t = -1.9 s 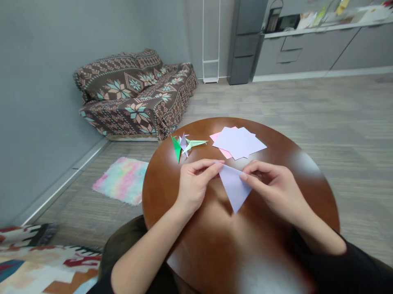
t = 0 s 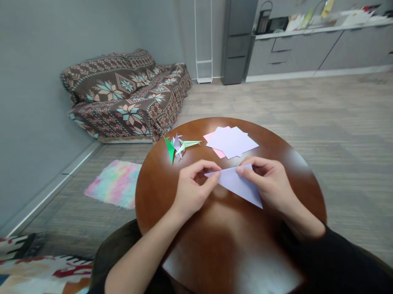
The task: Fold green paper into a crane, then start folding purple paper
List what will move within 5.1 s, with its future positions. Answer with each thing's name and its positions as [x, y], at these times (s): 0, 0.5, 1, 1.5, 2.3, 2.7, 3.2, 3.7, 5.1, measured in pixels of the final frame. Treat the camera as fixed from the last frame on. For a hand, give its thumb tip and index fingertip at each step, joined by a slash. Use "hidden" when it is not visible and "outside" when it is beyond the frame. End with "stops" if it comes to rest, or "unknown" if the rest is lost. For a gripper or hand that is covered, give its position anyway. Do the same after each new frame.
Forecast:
folded purple paper triangle: [238, 183] [238, 182] [239, 185] [243, 186] [236, 189] [228, 188] [216, 177] [214, 167] [220, 177]
left hand: [221, 173]/[222, 173] [222, 173]/[223, 170] [225, 175]/[226, 174] [221, 170]/[217, 167] [217, 167]/[214, 168] [231, 177]/[227, 178] [232, 182]/[225, 179] [230, 184]/[222, 181] [227, 182]/[224, 181]
right hand: [235, 170]/[241, 176] [247, 158]/[248, 164] [235, 174]/[237, 177] [234, 176]/[238, 179] [231, 181]/[235, 184] [229, 178]/[230, 182] [228, 180]/[229, 184] [229, 178]/[228, 184] [231, 183]/[233, 187]

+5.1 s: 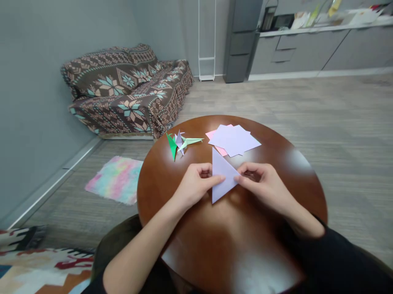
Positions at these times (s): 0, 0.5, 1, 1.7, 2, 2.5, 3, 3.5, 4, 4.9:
left hand: [230, 179]/[227, 178] [233, 185]/[229, 185] [226, 176]/[225, 170] [228, 181]/[227, 178] [221, 178]/[216, 180] [225, 171]/[229, 165] [229, 180]/[231, 166] [223, 173]/[214, 153] [218, 163]/[215, 163] [220, 169]/[225, 161]
right hand: [234, 180]/[236, 184] [234, 187]/[235, 192] [237, 175]/[235, 175] [230, 182]/[231, 187] [236, 178]/[238, 181] [237, 169]/[237, 179] [237, 167]/[236, 176] [231, 175]/[232, 178] [234, 172]/[236, 177] [231, 177]/[237, 186]

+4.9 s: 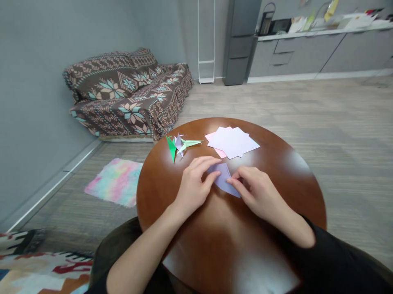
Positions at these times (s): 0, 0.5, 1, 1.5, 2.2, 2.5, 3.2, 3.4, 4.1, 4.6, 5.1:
folded purple paper triangle: [223, 178] [224, 194] [222, 194] [230, 180] [229, 182] [228, 182] [230, 184] [229, 191] [222, 186] stops
left hand: [219, 172]/[223, 163] [221, 175]/[225, 175] [220, 175]/[221, 177] [224, 175]/[224, 173] [219, 172]/[220, 172] [218, 172]/[220, 172] [226, 182]/[228, 169] [232, 184]/[230, 177] [224, 174]/[222, 169] [222, 172]/[218, 168] [222, 173]/[219, 167]
right hand: [229, 179]/[236, 188] [226, 192]/[231, 201] [225, 191]/[225, 192] [237, 177]/[236, 181] [235, 181]/[232, 183] [234, 180]/[232, 183] [232, 181]/[226, 181] [231, 180]/[227, 180] [234, 171]/[235, 179] [235, 170]/[234, 178] [235, 170]/[235, 176]

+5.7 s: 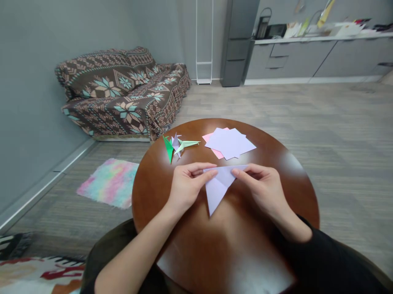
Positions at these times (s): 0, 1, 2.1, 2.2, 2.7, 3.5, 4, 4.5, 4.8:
folded purple paper triangle: [217, 185] [233, 188] [226, 189] [226, 190] [232, 191] [233, 189] [224, 206] [226, 208] [228, 204]
left hand: [219, 173]/[217, 168] [226, 183]/[225, 179] [224, 179]/[223, 185] [223, 179]/[222, 185] [223, 178]/[221, 184] [224, 181]/[219, 186] [227, 185]/[225, 189] [228, 184]/[226, 190] [226, 181]/[225, 188]
right hand: [233, 171]/[232, 177] [235, 170]/[238, 178] [228, 177]/[230, 181] [226, 181]/[225, 181] [224, 184]/[228, 186] [228, 184]/[227, 184] [223, 202]/[224, 207] unknown

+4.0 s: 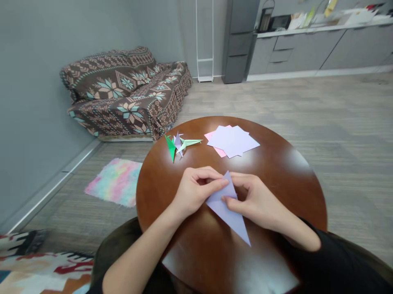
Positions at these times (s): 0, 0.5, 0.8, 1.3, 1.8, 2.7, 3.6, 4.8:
folded purple paper triangle: [227, 205] [229, 206] [231, 203] [242, 186] [242, 192] [237, 195] [242, 189] [220, 166]
left hand: [230, 183]/[228, 187] [230, 183]/[229, 188] [229, 180]/[228, 186] [228, 182]/[222, 187] [227, 184]/[222, 188] [224, 194]/[223, 197] [224, 190]/[223, 193] [214, 171]/[208, 177]

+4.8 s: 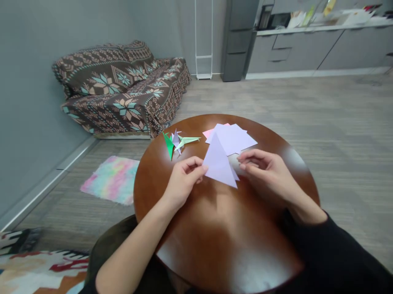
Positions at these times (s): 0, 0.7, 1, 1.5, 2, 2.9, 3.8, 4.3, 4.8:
folded purple paper triangle: [219, 163] [231, 168] [224, 179] [220, 189] [229, 192] [235, 178] [233, 179] [237, 186] [242, 184]
left hand: [212, 169]/[206, 174] [221, 185]/[221, 167] [225, 188]/[220, 159] [225, 180]/[225, 179] [220, 174]/[217, 172] [220, 176]/[212, 174] [215, 171]/[212, 170] [218, 174]/[215, 172] [215, 173]/[215, 170]
right hand: [239, 170]/[239, 164] [236, 166]/[242, 164] [231, 172]/[232, 172] [224, 181]/[227, 186] [226, 178]/[229, 177] [231, 173]/[234, 173] [235, 167]/[236, 174] [231, 176]/[234, 179] [233, 172]/[239, 178]

